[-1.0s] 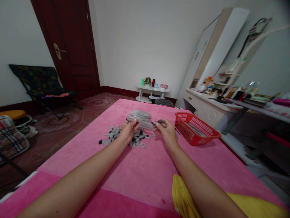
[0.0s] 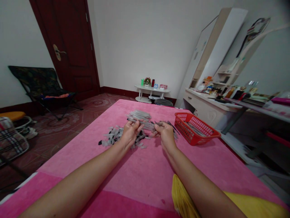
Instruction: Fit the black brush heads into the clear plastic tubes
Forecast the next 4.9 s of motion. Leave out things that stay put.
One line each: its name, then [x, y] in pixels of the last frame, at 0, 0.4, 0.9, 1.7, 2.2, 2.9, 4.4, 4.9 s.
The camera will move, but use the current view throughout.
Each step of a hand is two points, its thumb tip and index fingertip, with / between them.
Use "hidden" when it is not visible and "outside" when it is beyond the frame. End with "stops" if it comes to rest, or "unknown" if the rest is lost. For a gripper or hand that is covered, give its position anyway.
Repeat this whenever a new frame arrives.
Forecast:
clear plastic tube: [135, 122] [142, 123] [145, 125] hidden hidden hidden hidden hidden
left hand: [141, 120]/[138, 120] [144, 123]/[140, 121] [146, 122]/[144, 120] [136, 129]/[139, 127] [135, 129]/[139, 128] [134, 129]/[136, 128] [134, 126]/[139, 125] [135, 128]/[141, 126]
right hand: [154, 125]/[155, 126] [155, 129]/[155, 129] [149, 129]/[151, 132] [178, 121]/[176, 120] [162, 135]/[161, 133] [163, 134]/[164, 133] [165, 132]/[160, 129] [164, 132]/[159, 129]

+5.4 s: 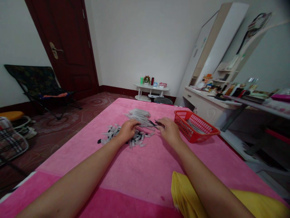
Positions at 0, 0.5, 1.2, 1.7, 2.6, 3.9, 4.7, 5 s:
thin black brush head: [159, 124] [149, 129] [156, 126] [155, 126] [155, 126] [154, 127] stops
left hand: [137, 126]/[142, 125] [128, 117]/[130, 114] [138, 125]/[142, 124] [139, 127]/[144, 126] stops
right hand: [159, 125]/[156, 122] [150, 134]/[145, 133] [155, 128]/[153, 128] [154, 129]/[151, 128] [152, 128]/[152, 128] [153, 127]/[153, 133] [152, 126]/[151, 135] [152, 126]/[150, 135]

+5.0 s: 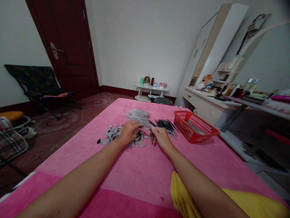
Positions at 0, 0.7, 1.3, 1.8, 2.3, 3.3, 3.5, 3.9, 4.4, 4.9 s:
clear plastic tube: hidden [129, 115] [131, 119] [132, 120] [136, 122] [193, 121] hidden hidden hidden hidden
left hand: [140, 128]/[144, 127] [135, 117]/[131, 115] [139, 119]/[136, 118] [140, 120]/[137, 118] [143, 122]/[137, 121] [132, 125]/[132, 123] [135, 127]/[136, 125] [121, 115]/[122, 115] [125, 119]/[124, 120] [133, 122]/[132, 124]
right hand: [151, 127]/[150, 136] [151, 127]/[152, 126] [151, 127]/[154, 126] [152, 128]/[152, 127] [152, 128]/[156, 129] [195, 117]/[198, 115] [180, 118]/[178, 117] [167, 127]/[165, 126] [166, 127]/[164, 126] [153, 134]/[151, 130]

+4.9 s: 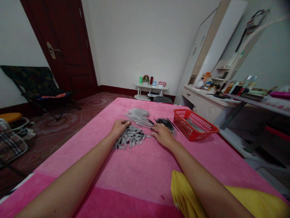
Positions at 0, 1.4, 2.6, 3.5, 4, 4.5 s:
left hand: [132, 122]/[131, 124] [136, 126]/[141, 124] [133, 124]/[139, 122] [134, 125]/[139, 123] stops
right hand: [153, 133]/[151, 129] [161, 131]/[162, 130] [166, 126]/[163, 124] [167, 125]/[165, 124] [166, 124]/[164, 123] [163, 124]/[160, 124]

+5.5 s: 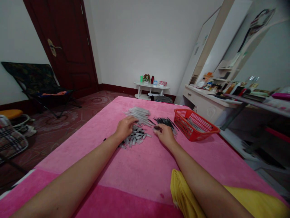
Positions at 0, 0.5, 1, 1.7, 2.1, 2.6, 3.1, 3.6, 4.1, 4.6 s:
left hand: [134, 123]/[140, 121] [135, 124]/[140, 122] [135, 123]/[140, 121] [135, 124]/[140, 122] [135, 124]/[140, 122] [138, 126]/[142, 125] stops
right hand: [155, 130]/[154, 128] [158, 132]/[158, 129] [144, 135]/[138, 129] [150, 131]/[147, 130] [151, 131]/[150, 129] [150, 129]/[150, 127] [151, 129]/[150, 128] [151, 129]/[150, 127] [151, 129]/[149, 128] [152, 127]/[152, 127]

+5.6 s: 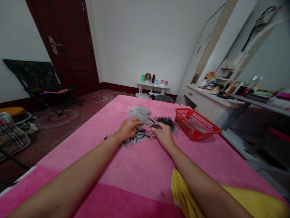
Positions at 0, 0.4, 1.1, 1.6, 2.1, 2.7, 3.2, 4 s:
left hand: [139, 126]/[144, 124] [139, 127]/[145, 125] [140, 127]/[145, 125] [140, 127]/[146, 126] [140, 127]/[146, 126] [140, 128]/[146, 127] [139, 127]/[146, 126] [137, 113]/[136, 109]
right hand: [151, 128]/[152, 127] [151, 129]/[151, 127] [151, 127]/[151, 130] [151, 128]/[151, 130] [150, 128]/[151, 131] [150, 127]/[151, 134] [151, 126]/[151, 134] [153, 127]/[152, 124]

